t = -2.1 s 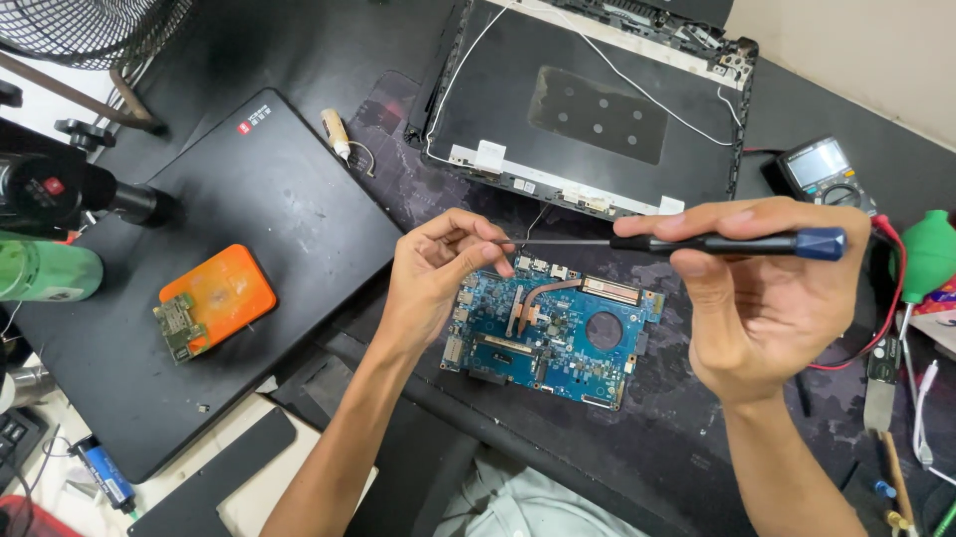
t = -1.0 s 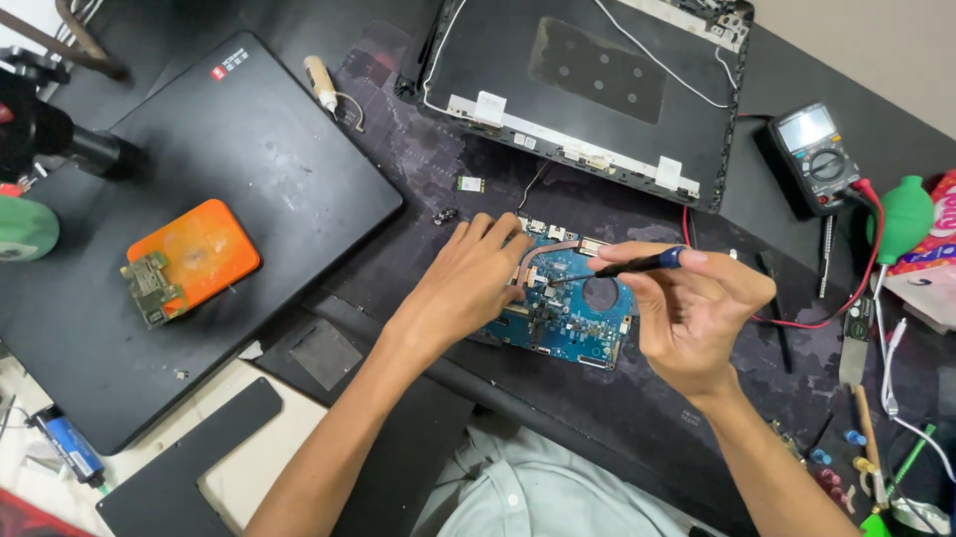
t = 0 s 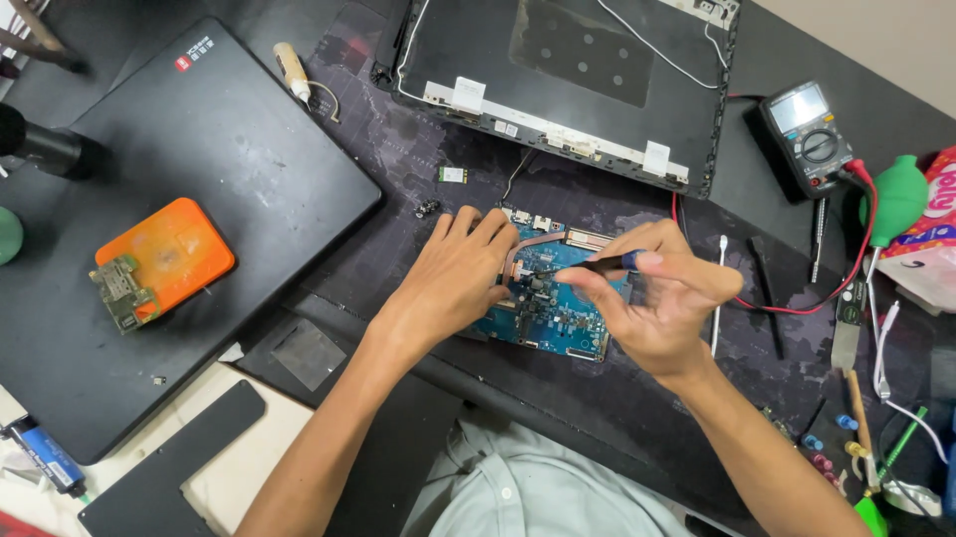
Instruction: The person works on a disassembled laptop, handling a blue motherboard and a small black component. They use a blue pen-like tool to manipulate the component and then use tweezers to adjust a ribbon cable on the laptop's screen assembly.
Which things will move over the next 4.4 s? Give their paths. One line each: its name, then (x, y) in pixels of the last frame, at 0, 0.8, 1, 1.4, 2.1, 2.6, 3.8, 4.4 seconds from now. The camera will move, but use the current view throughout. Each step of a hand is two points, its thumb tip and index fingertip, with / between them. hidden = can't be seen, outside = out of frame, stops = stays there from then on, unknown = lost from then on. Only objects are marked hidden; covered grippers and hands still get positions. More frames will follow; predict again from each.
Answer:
blue-capped black screwdriver: (597, 265) (580, 277) (599, 280) (586, 277) (608, 240) (624, 248) (592, 297) (667, 251)
small black clump of screws: (427, 209) (427, 209) (416, 215) (419, 211) (504, 231) (518, 237) (524, 229) (543, 256)
left hand: (500, 297)/(510, 247) (411, 232)/(414, 197) (418, 230)/(413, 194) (413, 216)/(424, 199) (501, 249)/(498, 210) (514, 264)/(508, 221) (518, 255)/(512, 225) (535, 288)/(524, 259)
right hand: (576, 276)/(654, 257) (582, 288)/(641, 267) (577, 291)/(632, 269) (594, 289)/(635, 270) (539, 247)/(525, 229) (547, 250)/(534, 237) (546, 248)/(553, 223) (591, 273)/(588, 264)

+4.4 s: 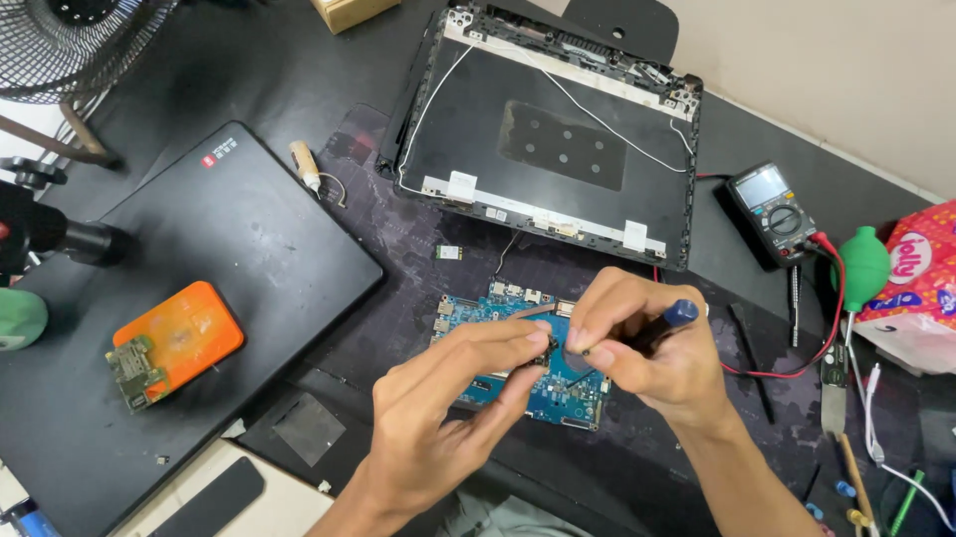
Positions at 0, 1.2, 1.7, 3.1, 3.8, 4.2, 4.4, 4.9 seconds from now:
blue-capped black screwdriver: (657, 328) (591, 291) (590, 282) (672, 306) (619, 266) (527, 278) (522, 280) (518, 289)
small black clump of screws: (547, 345) (516, 298) hidden hidden hidden hidden hidden hidden
left hand: (540, 367)/(529, 343) (516, 310)/(515, 282) (506, 308)/(508, 291) (488, 294)/(490, 286) (498, 300)/(491, 276) (482, 319)/(473, 280) (486, 330)/(476, 284) (485, 328)/(475, 283)
right hand: (590, 349)/(587, 339) (537, 299)/(535, 295) (535, 298)/(533, 282) (693, 287)/(733, 288) (632, 260)/(697, 216) (544, 284)/(569, 249) (540, 281)/(559, 251) (530, 292)/(568, 260)

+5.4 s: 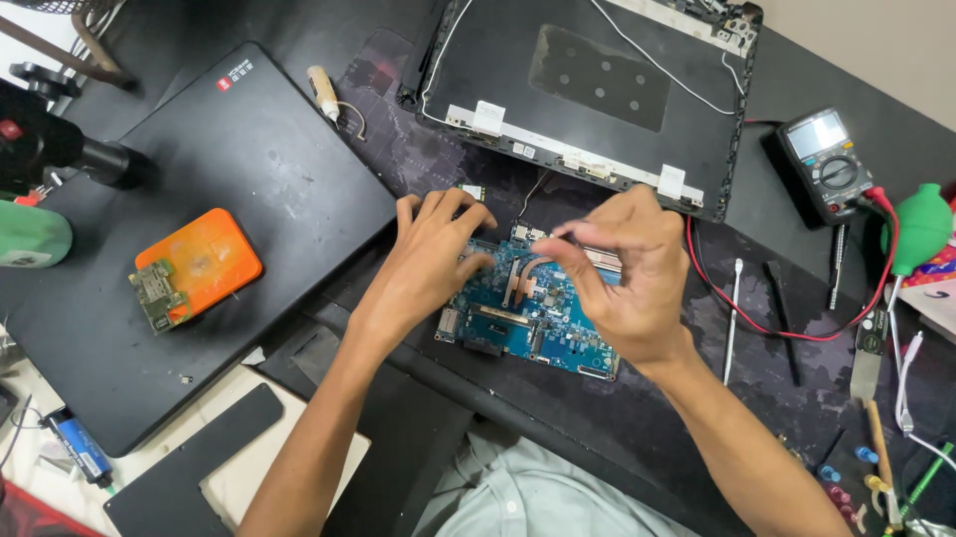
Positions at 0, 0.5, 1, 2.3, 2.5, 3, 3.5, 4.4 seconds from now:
blue-capped black screwdriver: (556, 246) (570, 234) (546, 243) (569, 245) (576, 246) (576, 242) (572, 240) (560, 208)
small black clump of screws: hidden (454, 227) (449, 222) (506, 249) (507, 247) (510, 240) (514, 230) hidden
left hand: (487, 265)/(487, 225) (434, 241)/(449, 211) (448, 233)/(456, 218) (493, 269)/(497, 229) (494, 268)/(495, 227) (502, 265)/(505, 223) (514, 268)/(512, 236) (446, 231)/(445, 208)
right hand: (543, 251)/(586, 221) (566, 238)/(607, 215) (555, 253)/(578, 229) (534, 268)/(530, 237) (534, 259)/(534, 229) (542, 259)/(537, 224) (539, 243)/(537, 216) (528, 222)/(540, 212)

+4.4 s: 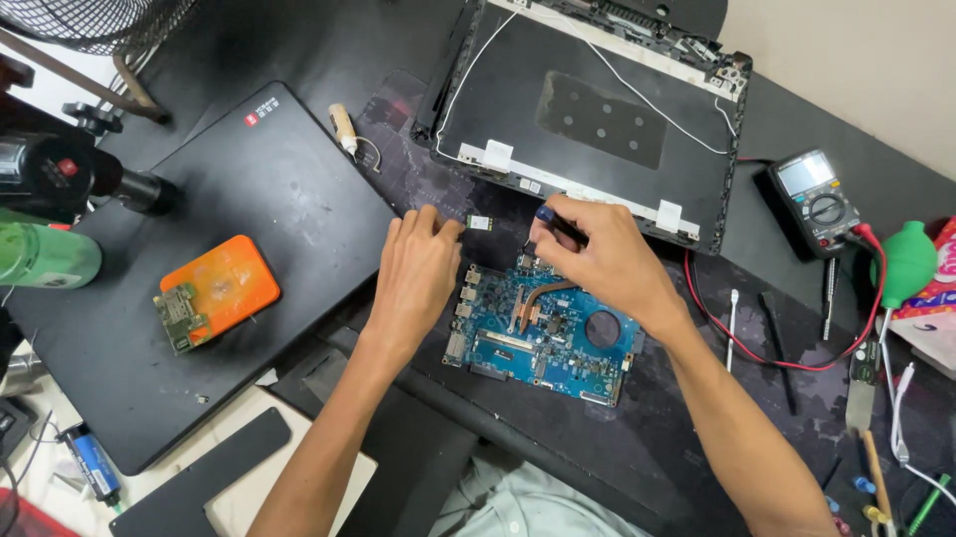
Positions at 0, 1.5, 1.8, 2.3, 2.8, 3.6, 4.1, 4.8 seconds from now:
blue-capped black screwdriver: (565, 227) (642, 216) (644, 216) (646, 220) (559, 322) (563, 339) (592, 340) (525, 353)
left hand: (456, 248)/(457, 227) (467, 218)/(483, 223) (466, 216)/(480, 225) (474, 212)/(488, 198) (454, 198)/(492, 193) (513, 294)/(525, 287) (504, 312)/(519, 304) (454, 252)/(459, 231)
right hand: (535, 240)/(546, 230) (664, 210)/(700, 199) (666, 211)/(704, 192) (645, 206)/(747, 127) (565, 321)/(573, 299) (540, 342)/(569, 320) (543, 351)/(570, 330) (526, 350)/(538, 335)

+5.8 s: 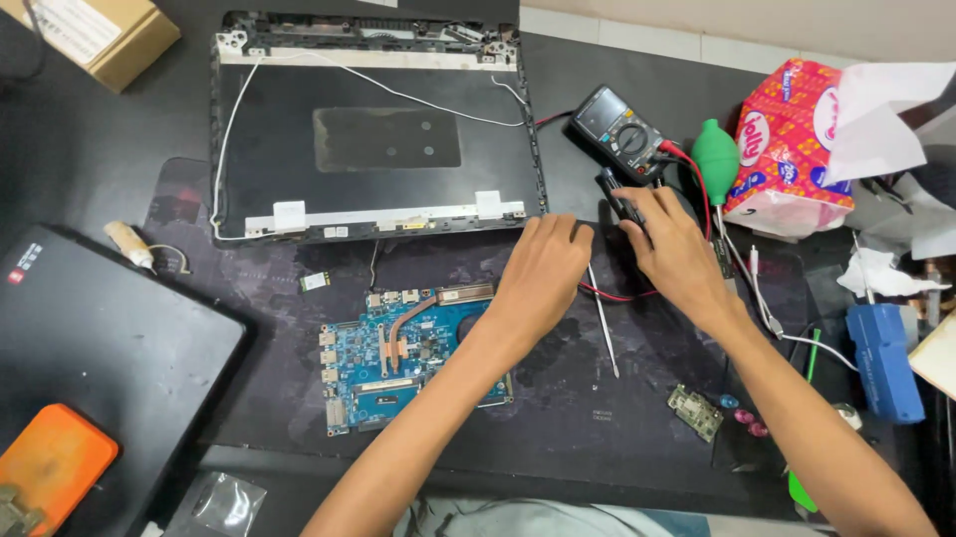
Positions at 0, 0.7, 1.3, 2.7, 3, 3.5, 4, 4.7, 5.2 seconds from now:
blue-capped black screwdriver: (624, 209) (587, 193) stops
blue laptop motherboard: (415, 358) (416, 366) (420, 373) (621, 275) stops
small black clump of screws: (424, 282) (572, 246) (572, 246) hidden hidden hidden hidden hidden hidden
small white-labelled wireless card: (314, 280) (314, 280) (325, 289) (623, 262) stops
black laptop screen lid with white cable: (376, 134) (376, 134) (376, 134) (376, 134) (376, 134) (353, 139) (343, 168) (406, 469) (397, 460)
metal tweezers: (649, 218) (649, 218) (649, 218) (665, 197) (683, 200) (720, 212) (705, 148) (273, 284) (296, 280)
left hand: (568, 260)/(581, 242) (398, 329)/(391, 307) (302, 319)/(310, 277) (499, 283)/(499, 279) (325, 269)/(326, 261) (275, 234)/(276, 242) (86, 270)/(93, 257) (249, 458)/(254, 436) (215, 454)/(235, 395)
right hand: (626, 228)/(620, 192) (477, 435)/(448, 334) (476, 449)/(439, 341) (662, 209)/(675, 205) (678, 213)/(693, 192) (719, 221)/(717, 217) (716, 174)/(706, 177) (275, 396)/(314, 319) (276, 365)/(315, 313)

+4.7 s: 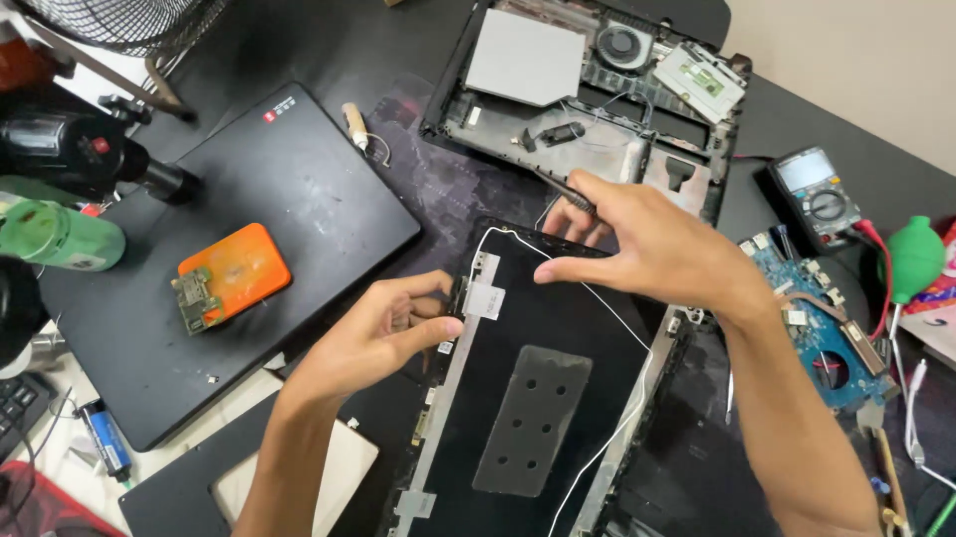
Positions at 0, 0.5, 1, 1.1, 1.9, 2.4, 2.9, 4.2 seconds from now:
black laptop screen lid with white cable: (538, 410) (532, 393) (530, 387) (534, 394) (534, 395) (535, 388) (539, 393) (530, 400)
metal tweezers: (568, 192) (571, 194) (571, 189) (568, 197) (560, 192) (557, 206) (549, 223) (526, 286)
left hand: (459, 327)/(461, 315) (456, 307)/(478, 271) (457, 294)/(473, 258) (455, 299)/(476, 266) (472, 292)/(490, 261) (469, 276)/(472, 277) (476, 273)/(475, 279) (465, 254)/(458, 277)
right hand: (539, 279)/(588, 233) (533, 259)/(589, 229) (529, 237)/(557, 216) (533, 231)/(548, 212) (508, 233)/(552, 222) (507, 247)/(559, 236) (501, 242)/(521, 227) (482, 260)/(519, 274)

